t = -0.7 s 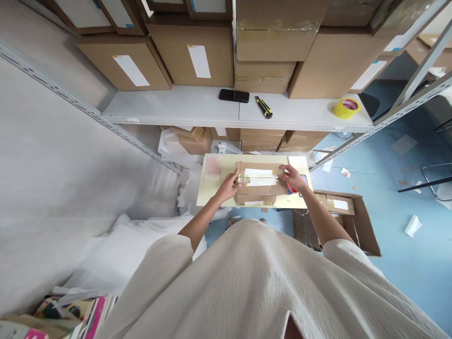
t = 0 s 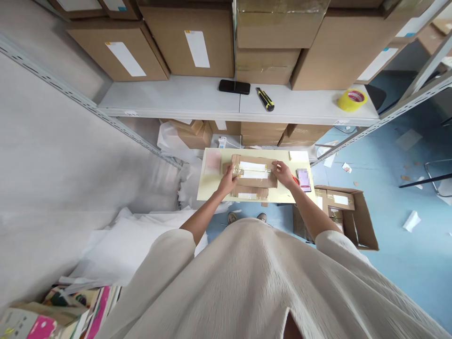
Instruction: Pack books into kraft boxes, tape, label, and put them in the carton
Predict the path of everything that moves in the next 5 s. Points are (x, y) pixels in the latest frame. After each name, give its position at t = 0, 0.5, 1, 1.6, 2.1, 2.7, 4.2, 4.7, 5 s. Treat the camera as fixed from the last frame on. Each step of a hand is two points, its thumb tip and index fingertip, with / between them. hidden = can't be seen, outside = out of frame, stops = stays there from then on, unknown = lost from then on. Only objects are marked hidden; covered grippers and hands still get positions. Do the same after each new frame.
blue and orange tape dispenser: (295, 181) (295, 181) (290, 177) (292, 169) (262, 156) (266, 159) (271, 162) (265, 159) (258, 160)
left hand: (238, 177)/(234, 163) (251, 179)/(251, 168) (250, 178)/(250, 168) (251, 177)/(250, 167) (251, 178)/(252, 167) (251, 178)/(251, 168) (256, 157)/(253, 150) (232, 158)/(225, 153) (227, 161)/(221, 156)
right hand: (271, 170)/(272, 165) (273, 167)/(272, 163) (284, 183)/(286, 183) (296, 174)/(295, 173) (271, 156)/(270, 158) (266, 166)/(269, 159) (270, 171)/(275, 163) (267, 170)/(271, 160) (263, 170)/(267, 161)

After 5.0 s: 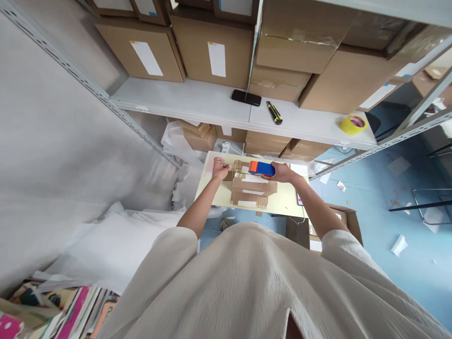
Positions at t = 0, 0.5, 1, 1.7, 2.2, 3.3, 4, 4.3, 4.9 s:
blue and orange tape dispenser: (263, 169) (255, 168) (254, 169) (255, 169) (255, 169) (300, 179) (294, 181) (294, 182) (301, 182)
left hand: (231, 167)/(225, 161) (226, 171)/(220, 164) (231, 173)/(226, 167) (234, 173)/(236, 164) (245, 180)/(243, 163) (247, 180)/(244, 164) (246, 180)/(244, 166) (253, 181)/(252, 168) (252, 181)/(251, 167)
right hand: (265, 180)/(269, 171) (263, 177)/(263, 170) (264, 176)/(263, 170) (265, 176)/(263, 170) (266, 177)/(263, 170) (306, 187)/(307, 181) (300, 188)/(300, 182) (301, 188)/(300, 183) (310, 191)/(307, 184)

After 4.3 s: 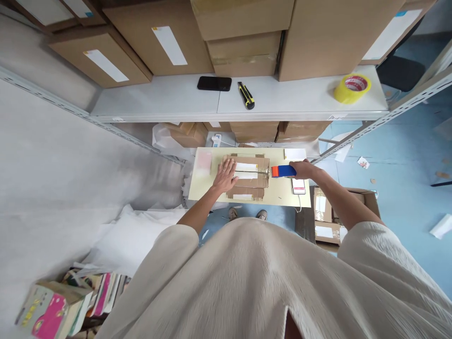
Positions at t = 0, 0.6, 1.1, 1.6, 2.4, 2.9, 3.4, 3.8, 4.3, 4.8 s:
blue and orange tape dispenser: (284, 171) (292, 171) (301, 170) (290, 174) (275, 172) (280, 173) (284, 175) (275, 176) (271, 178) (266, 186)
left hand: (237, 176)/(236, 162) (237, 175)/(235, 161) (234, 175)/(232, 161) (234, 175)/(233, 160) (235, 175)/(233, 161) (235, 175)/(233, 159) (236, 175)/(233, 160) (236, 175)/(234, 160) (229, 167)/(225, 154) (226, 163)/(222, 149)
right hand: (293, 177)/(291, 171) (302, 179)/(299, 172) (312, 178)/(308, 170) (300, 181)/(296, 173) (279, 180)/(281, 172) unknown

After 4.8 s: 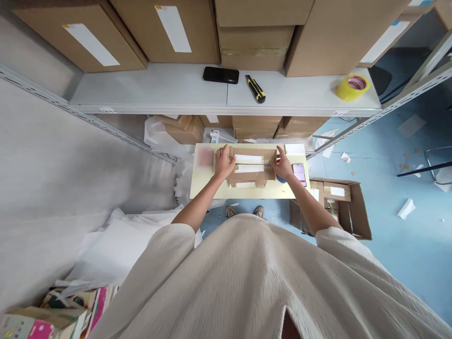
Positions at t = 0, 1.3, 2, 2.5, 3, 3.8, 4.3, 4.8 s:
left hand: (234, 158)/(229, 144) (234, 168)/(229, 157) (219, 179)/(219, 174) (236, 167)/(243, 163) (241, 184)/(245, 169) (237, 184)/(230, 160) (227, 167)/(222, 155) (202, 160)/(195, 157)
right hand: (270, 162)/(277, 146) (265, 164)/(268, 162) (275, 165)/(271, 166) (258, 160)/(255, 159) (247, 172)/(241, 170) (259, 180)/(256, 150) stops

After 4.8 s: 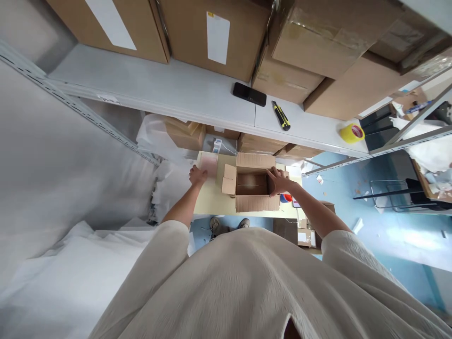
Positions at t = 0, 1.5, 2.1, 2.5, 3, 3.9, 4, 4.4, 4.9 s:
pink book in white foam wrap: (208, 166) (202, 155) (256, 178) (255, 186) (255, 186) hidden hidden hidden hidden
left hand: (206, 171)/(197, 166) (200, 163)/(193, 157) (249, 173)/(252, 167) (229, 171)/(229, 162) (243, 186)/(233, 173) (241, 183)/(239, 170) (241, 183)/(242, 169) (246, 186)/(251, 169) (246, 188)/(244, 173)
right hand: (268, 200)/(266, 169) (268, 200)/(264, 170) (276, 191)/(276, 173) (292, 178)/(293, 169) (289, 173)/(281, 178) (279, 168)/(276, 162) (275, 167)/(273, 157) (271, 178)/(266, 170) (263, 192)/(264, 178)

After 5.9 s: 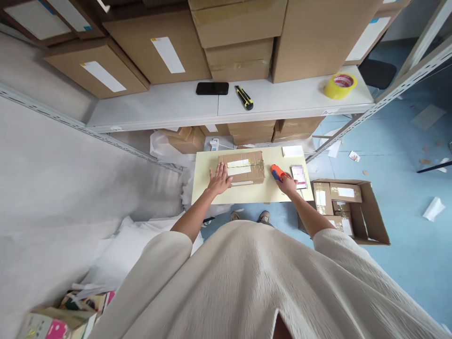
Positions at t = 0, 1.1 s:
blue and orange tape dispenser: (278, 173) (259, 154)
right hand: (275, 178)/(278, 179) (259, 163)/(270, 156)

